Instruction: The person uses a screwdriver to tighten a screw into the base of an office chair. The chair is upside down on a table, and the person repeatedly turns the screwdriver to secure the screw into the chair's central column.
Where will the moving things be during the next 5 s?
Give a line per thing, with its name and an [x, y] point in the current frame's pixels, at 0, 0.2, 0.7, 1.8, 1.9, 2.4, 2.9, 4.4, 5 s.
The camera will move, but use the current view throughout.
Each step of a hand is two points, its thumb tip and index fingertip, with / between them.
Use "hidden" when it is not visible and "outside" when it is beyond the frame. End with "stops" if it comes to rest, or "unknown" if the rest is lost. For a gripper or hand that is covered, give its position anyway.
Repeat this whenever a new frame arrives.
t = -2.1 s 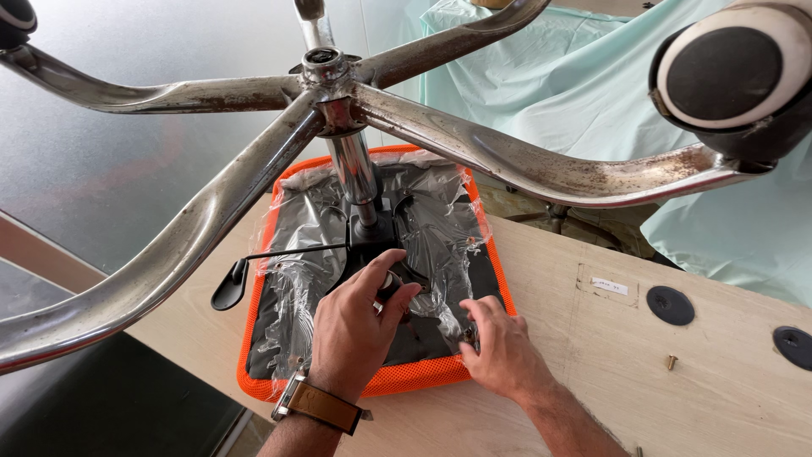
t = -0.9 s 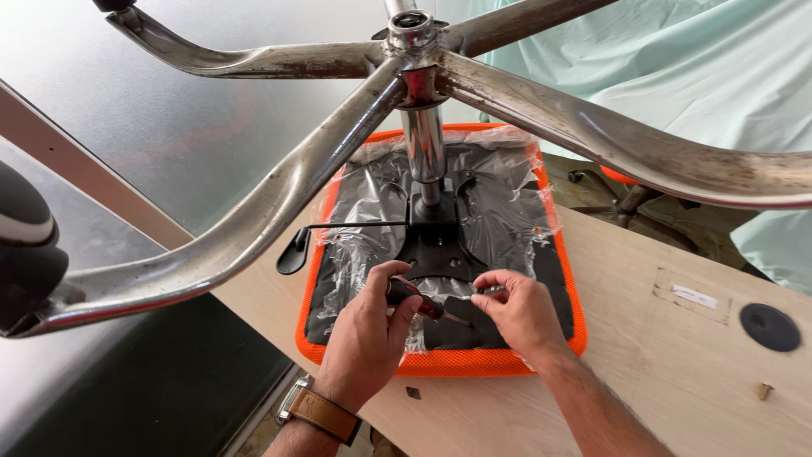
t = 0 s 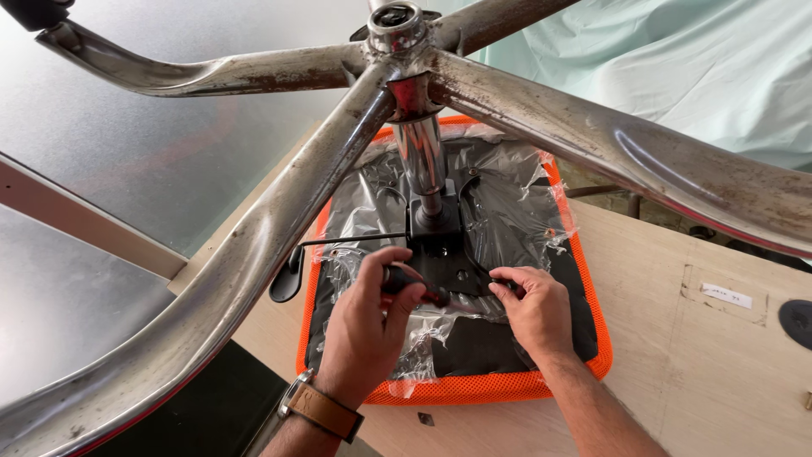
red and black screwdriver: [425, 291] [446, 260] [463, 252] [471, 251] [468, 248] [484, 233] [489, 236] [493, 246] [483, 240]
left hand: [420, 286]/[408, 255] [438, 258]/[426, 226] [460, 246]/[448, 213] [482, 231]/[461, 182] [473, 223]/[459, 180] [506, 239]/[490, 200] [491, 227]/[488, 181] [516, 215]/[506, 200] [514, 234]/[510, 225]

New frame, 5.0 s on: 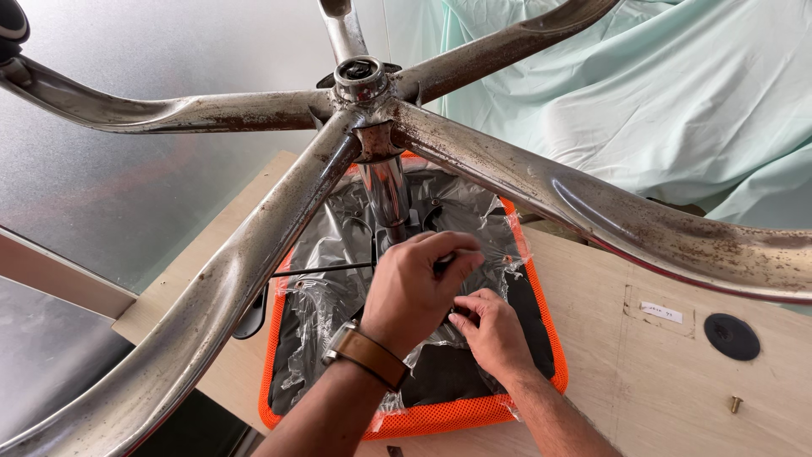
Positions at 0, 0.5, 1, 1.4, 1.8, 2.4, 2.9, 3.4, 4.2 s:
left hand: [472, 261]/[469, 251] [459, 253]/[455, 219] [458, 244]/[445, 221] [486, 254]/[489, 219] [457, 248]/[460, 202] [474, 257]/[474, 225] [484, 253]/[484, 219] [470, 260]/[470, 219] [474, 227]/[473, 173]

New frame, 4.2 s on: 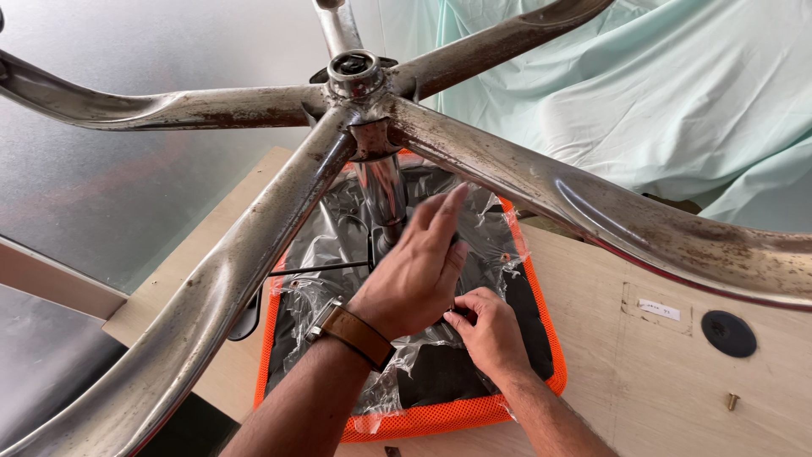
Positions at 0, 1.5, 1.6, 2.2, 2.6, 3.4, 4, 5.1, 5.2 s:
red and black screwdriver: hidden [418, 268] [418, 268] [407, 265] [408, 266] [417, 262] [434, 262] stops
left hand: [470, 229]/[468, 173] [444, 255]/[419, 251] [444, 257]/[421, 251] [411, 234]/[391, 229] [409, 233]/[391, 228] [426, 233]/[406, 217] [459, 251]/[445, 218] stops

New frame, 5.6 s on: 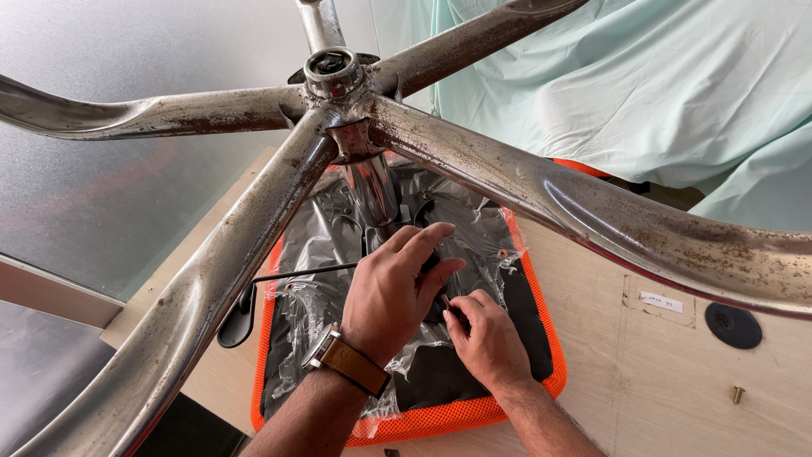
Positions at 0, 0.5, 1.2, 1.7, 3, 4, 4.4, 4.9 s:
red and black screwdriver: [431, 269] [425, 268] [440, 263] [447, 259] [430, 265] [427, 268] [438, 268] [438, 271]
left hand: [459, 267]/[448, 228] [425, 246]/[416, 206] [435, 249]/[439, 209] [447, 260]/[454, 216] [431, 247]/[423, 214] [426, 247]/[420, 214] [457, 264]/[449, 224] [446, 260]/[438, 221]

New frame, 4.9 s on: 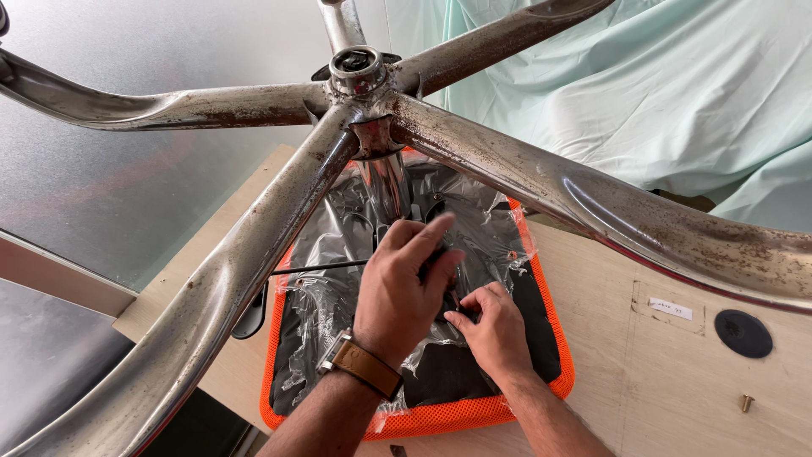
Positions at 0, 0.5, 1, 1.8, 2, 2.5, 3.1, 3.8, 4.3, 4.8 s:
red and black screwdriver: [445, 269] [439, 269] [427, 266] [445, 267] [438, 268] [443, 267] [423, 263] [437, 264] [446, 266] [433, 260]
left hand: [454, 258]/[447, 220] [440, 252]/[431, 218] [419, 245]/[418, 217] [446, 254]/[436, 215] [433, 248]/[432, 214] [436, 250]/[432, 206] [409, 240]/[402, 196] [434, 247]/[424, 206] [450, 252]/[439, 205] [439, 257]/[428, 214]

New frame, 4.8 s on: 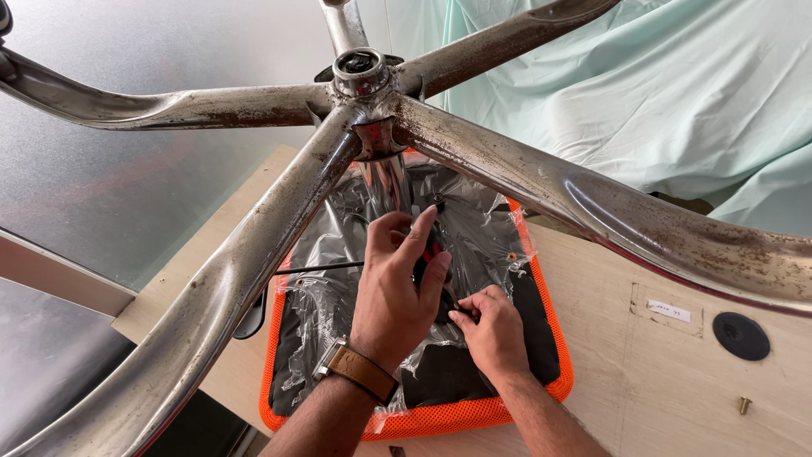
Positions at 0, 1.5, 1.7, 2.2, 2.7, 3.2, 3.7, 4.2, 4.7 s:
red and black screwdriver: [435, 260] [448, 259] [442, 257] [440, 259] [440, 260] [433, 277] [438, 267] [450, 265] [439, 267]
left hand: [441, 257]/[430, 214] [443, 252]/[438, 202] [452, 258]/[435, 211] [450, 247]/[443, 216] [430, 247]/[436, 210] [442, 251]/[442, 244] [461, 268]/[451, 233] [459, 242]/[470, 205] [430, 253]/[456, 197]

